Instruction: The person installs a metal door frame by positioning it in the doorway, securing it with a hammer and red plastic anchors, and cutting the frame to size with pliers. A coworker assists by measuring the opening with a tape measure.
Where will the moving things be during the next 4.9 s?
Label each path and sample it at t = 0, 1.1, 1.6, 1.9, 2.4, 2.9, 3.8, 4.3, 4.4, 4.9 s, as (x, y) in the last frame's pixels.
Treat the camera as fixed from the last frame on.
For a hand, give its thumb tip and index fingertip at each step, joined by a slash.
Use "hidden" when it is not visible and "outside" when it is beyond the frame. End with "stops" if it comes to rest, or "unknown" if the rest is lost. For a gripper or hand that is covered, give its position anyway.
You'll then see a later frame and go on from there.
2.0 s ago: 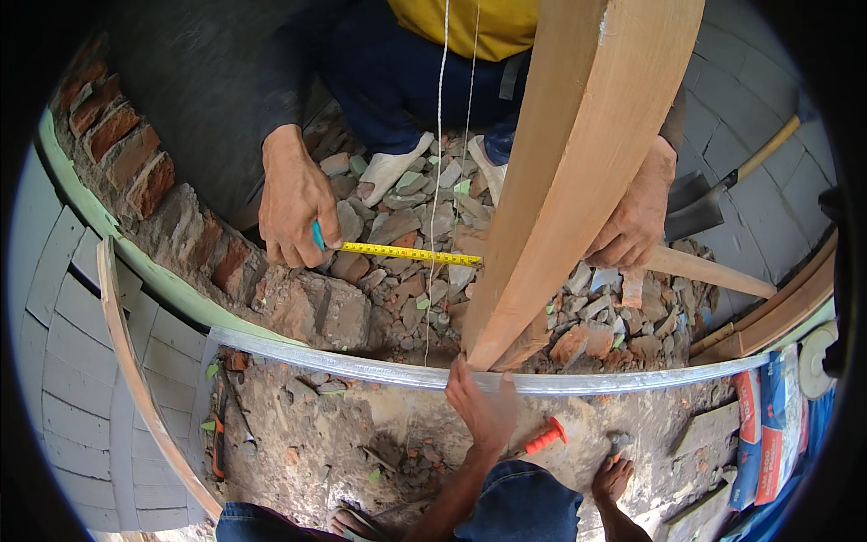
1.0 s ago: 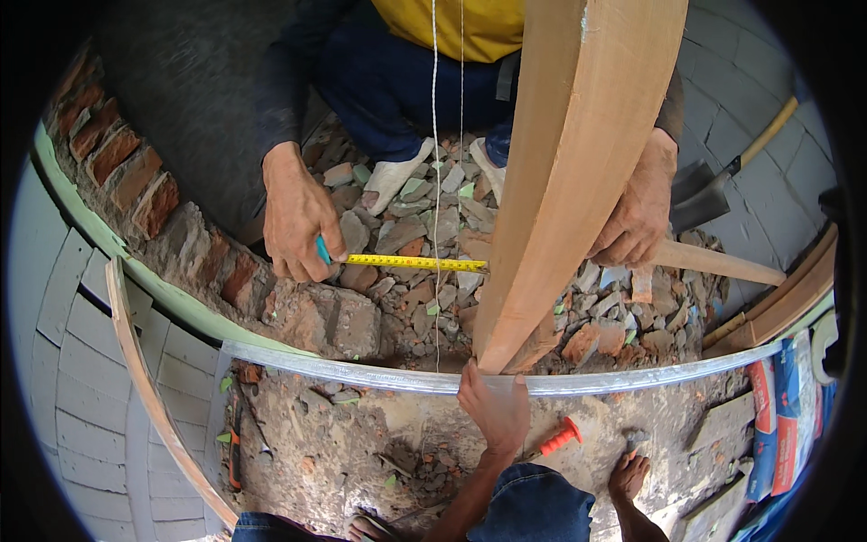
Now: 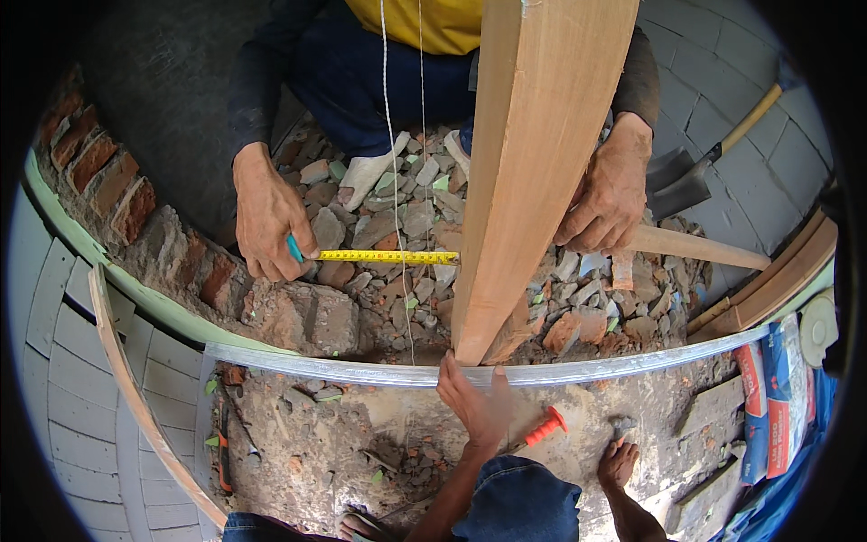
right hand: (613, 446)/(621, 449) (615, 445)/(622, 449) (615, 445)/(621, 449) (616, 445)/(623, 449) (611, 437)/(622, 434) (598, 461)/(615, 453) (521, 341)/(522, 340) (645, 461)/(641, 441) (662, 474)/(659, 443) unknown

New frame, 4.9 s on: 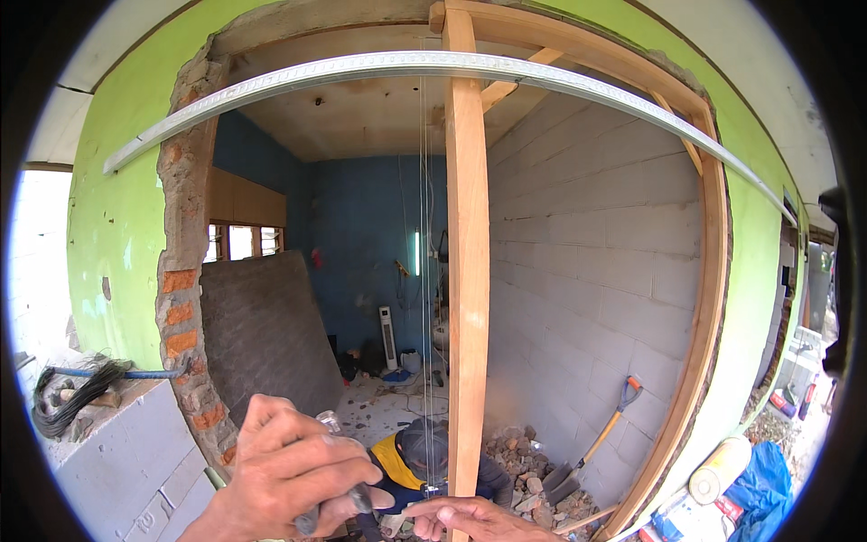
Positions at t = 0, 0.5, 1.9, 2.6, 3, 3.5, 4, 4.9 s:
metal pincer pliers: (347, 481) (655, 286) (533, 38) (533, 53) (530, 50) (549, 57) (533, 54) (592, 66)
twisted tie wire loop: hidden (546, 96) (521, 79) (521, 82) (518, 73) (525, 76) (514, 77) (525, 69)
left hand: (373, 499)/(358, 478) (569, 349)/(613, 329) (528, 87)/(509, 52) (527, 77)/(507, 54) (524, 85)/(512, 55) (522, 80)/(519, 59) (528, 75)/(515, 63) (525, 76)/(522, 58)
right hand: (443, 508)/(406, 511) (645, 286)/(620, 263) (533, 58)/(529, 50) (530, 68)/(527, 65) (524, 65)/(536, 67) (536, 81)/(539, 70) (522, 68)/(539, 65) (566, 48)/(573, 58)

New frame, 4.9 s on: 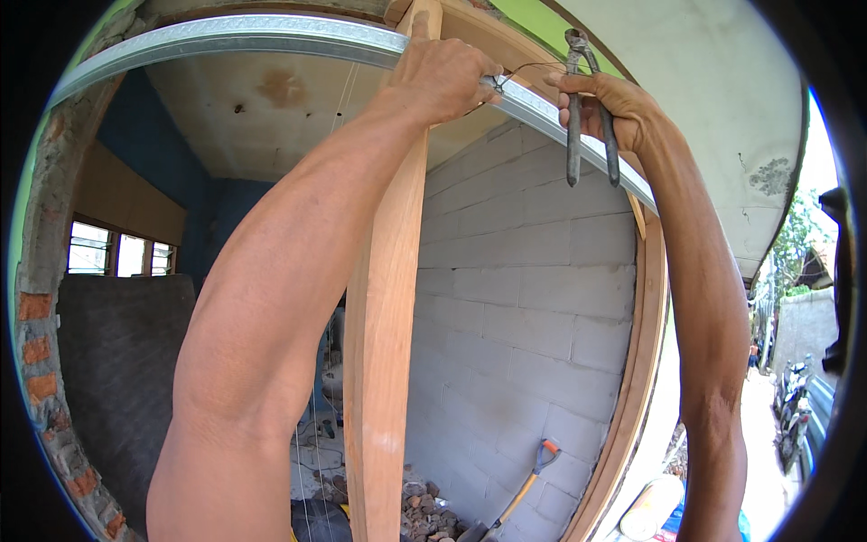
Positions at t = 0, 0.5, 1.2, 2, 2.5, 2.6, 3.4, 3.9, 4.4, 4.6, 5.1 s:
metal pincer pliers: (588, 98) (522, 147) (506, 112) (674, 46) (584, 71) (581, 72) (568, 79) (577, 76) (584, 112) (579, 118) (580, 86)
right hand: (556, 71)/(559, 86) (550, 141)/(507, 98) (528, 105)/(514, 83) outside/(645, 10) (633, 98)/(561, 46) (629, 87)/(549, 42) (597, 97)/(572, 78) (595, 96)/(551, 55) (571, 97)/(593, 125) (571, 153)/(589, 131) (612, 111)/(591, 64)

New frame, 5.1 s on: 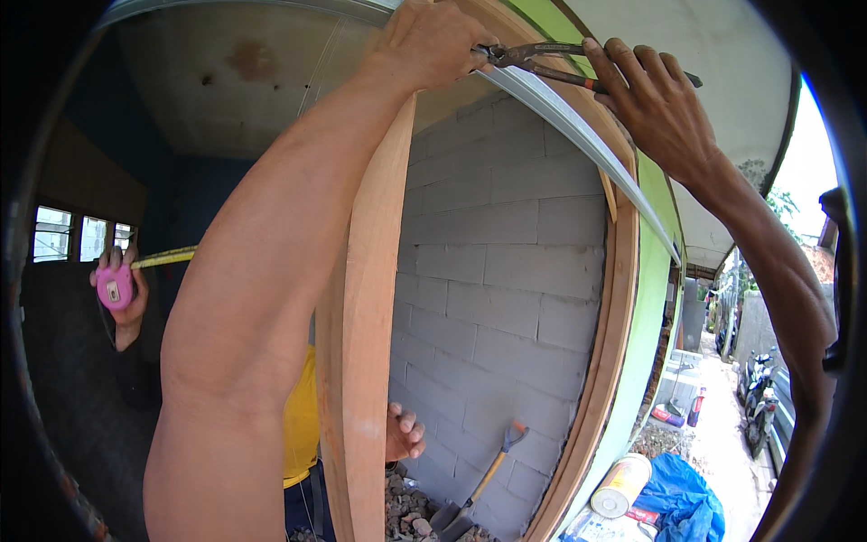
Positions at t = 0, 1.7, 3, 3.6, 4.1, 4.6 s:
metal pincer pliers: (574, 65) (602, 41) (563, 112) (533, 132) (536, 144) (548, 143)
left hand: (483, 52)/(496, 47) (585, 55)/(563, 28) (570, 116)/(590, 95) (539, 145)/(561, 135) (515, 153)/(533, 149) (496, 65)/(532, 38)
right hand: (604, 93)/(589, 46) (649, 44)/outside (596, 153)/(592, 131) (527, 184)/(530, 193) (529, 189)/(542, 186) (568, 191)/(577, 175)

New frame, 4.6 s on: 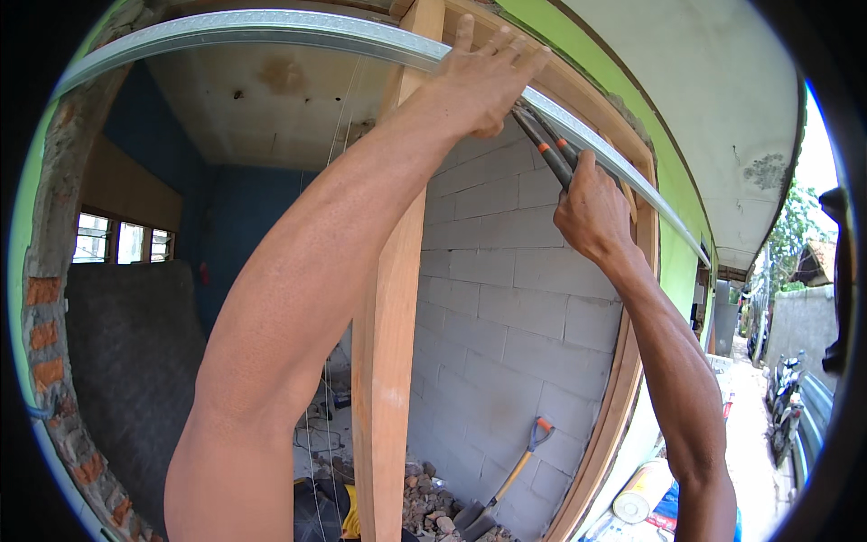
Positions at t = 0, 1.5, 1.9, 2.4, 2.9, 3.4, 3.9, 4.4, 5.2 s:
metal pincer pliers: (554, 152) (464, 161) (467, 162) (455, 485) hidden hidden hidden hidden hidden
twisted tie wire loop: hidden (494, 84) (471, 78) (470, 78) hidden hidden hidden hidden hidden
left hand: (502, 84)/(532, 56) (370, 44)/(374, 33) (334, 131)/(332, 108) (393, 280)/(320, 246) (389, 285)/(329, 270) (386, 391)/(346, 359) unknown
right hand: (574, 194)/(582, 179) (441, 166)/(435, 174) (453, 220)/(474, 196) (453, 506)/(460, 483) outside outside outside outside outside

